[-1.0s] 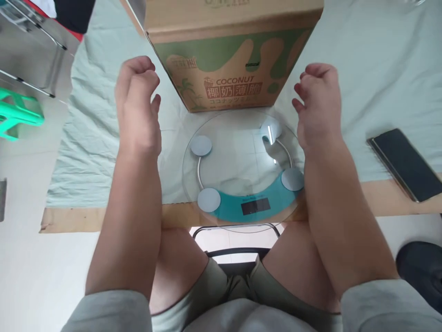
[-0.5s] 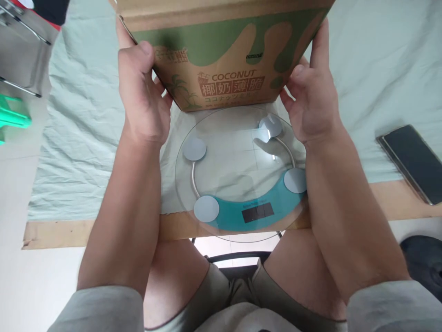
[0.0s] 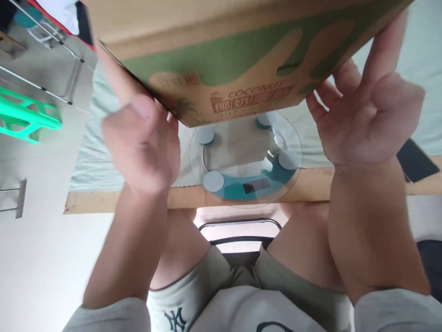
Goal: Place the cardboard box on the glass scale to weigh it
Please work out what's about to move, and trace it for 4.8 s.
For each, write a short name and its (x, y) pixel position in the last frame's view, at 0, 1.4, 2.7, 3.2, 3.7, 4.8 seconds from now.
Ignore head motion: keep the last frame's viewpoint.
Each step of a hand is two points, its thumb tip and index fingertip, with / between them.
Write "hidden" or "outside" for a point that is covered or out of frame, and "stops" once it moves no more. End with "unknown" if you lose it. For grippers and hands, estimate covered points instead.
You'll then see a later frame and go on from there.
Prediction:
brown cardboard coconut box: (238, 51) (263, 115) (247, 47) (239, 61) (238, 36) (238, 36)
left hand: (145, 136)/(154, 52) (191, 193)/(175, 211) unknown
right hand: (341, 90)/outside (321, 177)/(334, 200) (323, 30)/outside (299, 21)/(287, 4) outside (314, 120)/(330, 139)

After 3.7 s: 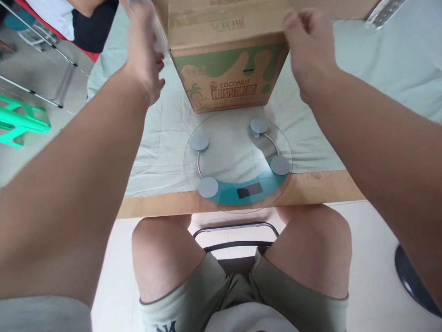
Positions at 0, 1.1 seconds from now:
left hand: (163, 36)/(172, 54) (180, 155)/(166, 164)
right hand: (302, 5)/(295, 24) (302, 130)/(317, 147)

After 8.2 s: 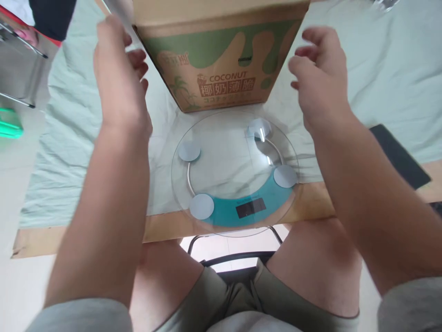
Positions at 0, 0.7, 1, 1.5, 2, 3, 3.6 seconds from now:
brown cardboard coconut box: (222, 51) (222, 51) (222, 51) (222, 51) (222, 51) (228, 48) (226, 30)
left hand: (118, 52)/(134, 57) (168, 153)/(152, 169) (169, 154)/(154, 168) (170, 152)/(156, 168) (171, 150)/(156, 164) unknown
right hand: (291, 69)/(296, 47) (291, 134)/(311, 155) (291, 135)/(312, 155) (287, 135)/(309, 149) (283, 133)/(308, 146) (262, 77)/(280, 23) (322, 76)/outside

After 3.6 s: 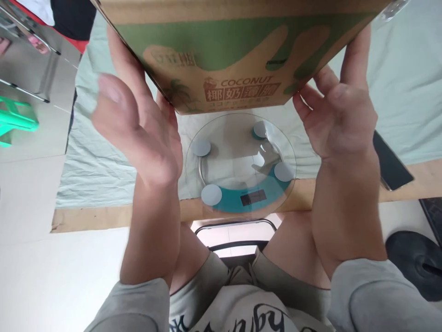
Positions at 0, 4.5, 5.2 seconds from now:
left hand: (90, 56)/(155, 3) (160, 98)/(149, 118) (183, 155)/(168, 167)

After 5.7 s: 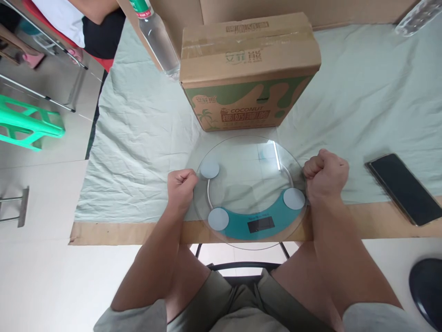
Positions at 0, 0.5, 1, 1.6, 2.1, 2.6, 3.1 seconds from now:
brown cardboard coconut box: (249, 72) (249, 72) (249, 72) (245, 91) (247, 98) (251, 167) (302, 259)
left hand: (195, 180)/(181, 189) (197, 179)/(182, 188) (187, 158)/(173, 169) (193, 115)/(196, 83) (188, 123)/(187, 77) (183, 288)/(169, 169) (214, 328)/(191, 234)
right hand: (316, 153)/(330, 173) (314, 153)/(329, 173) (313, 134)/(321, 145) (281, 127)/(295, 87) (291, 127)/(308, 83) (337, 182)/(350, 130) (356, 290)/(367, 240)

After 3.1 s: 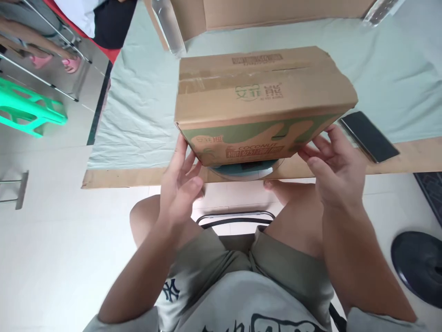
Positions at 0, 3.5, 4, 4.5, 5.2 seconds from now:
brown cardboard coconut box: (261, 106) hidden (252, 96) (249, 30) (241, 45)

